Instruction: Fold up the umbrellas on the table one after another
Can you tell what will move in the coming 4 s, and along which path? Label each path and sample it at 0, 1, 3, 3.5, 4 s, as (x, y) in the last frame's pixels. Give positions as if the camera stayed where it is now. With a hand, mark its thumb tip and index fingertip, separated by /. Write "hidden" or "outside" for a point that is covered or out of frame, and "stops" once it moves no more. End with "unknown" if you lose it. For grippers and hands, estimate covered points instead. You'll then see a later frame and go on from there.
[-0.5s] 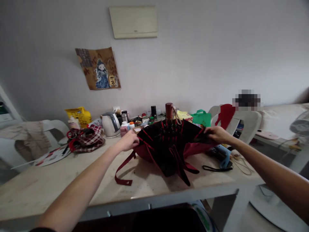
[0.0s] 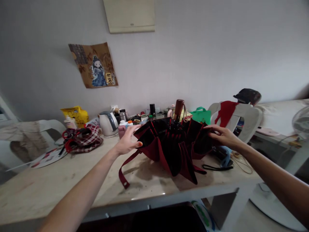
dark red folding umbrella: (173, 145) (172, 144) (165, 146) (170, 131) (162, 136)
left hand: (144, 141)/(142, 126) (168, 136)/(162, 115) (166, 121)/(164, 122) (176, 160)/(184, 156) (160, 136)/(161, 134)
right hand: (207, 133)/(202, 129) (175, 134)/(172, 124) (177, 127)/(175, 136) unknown

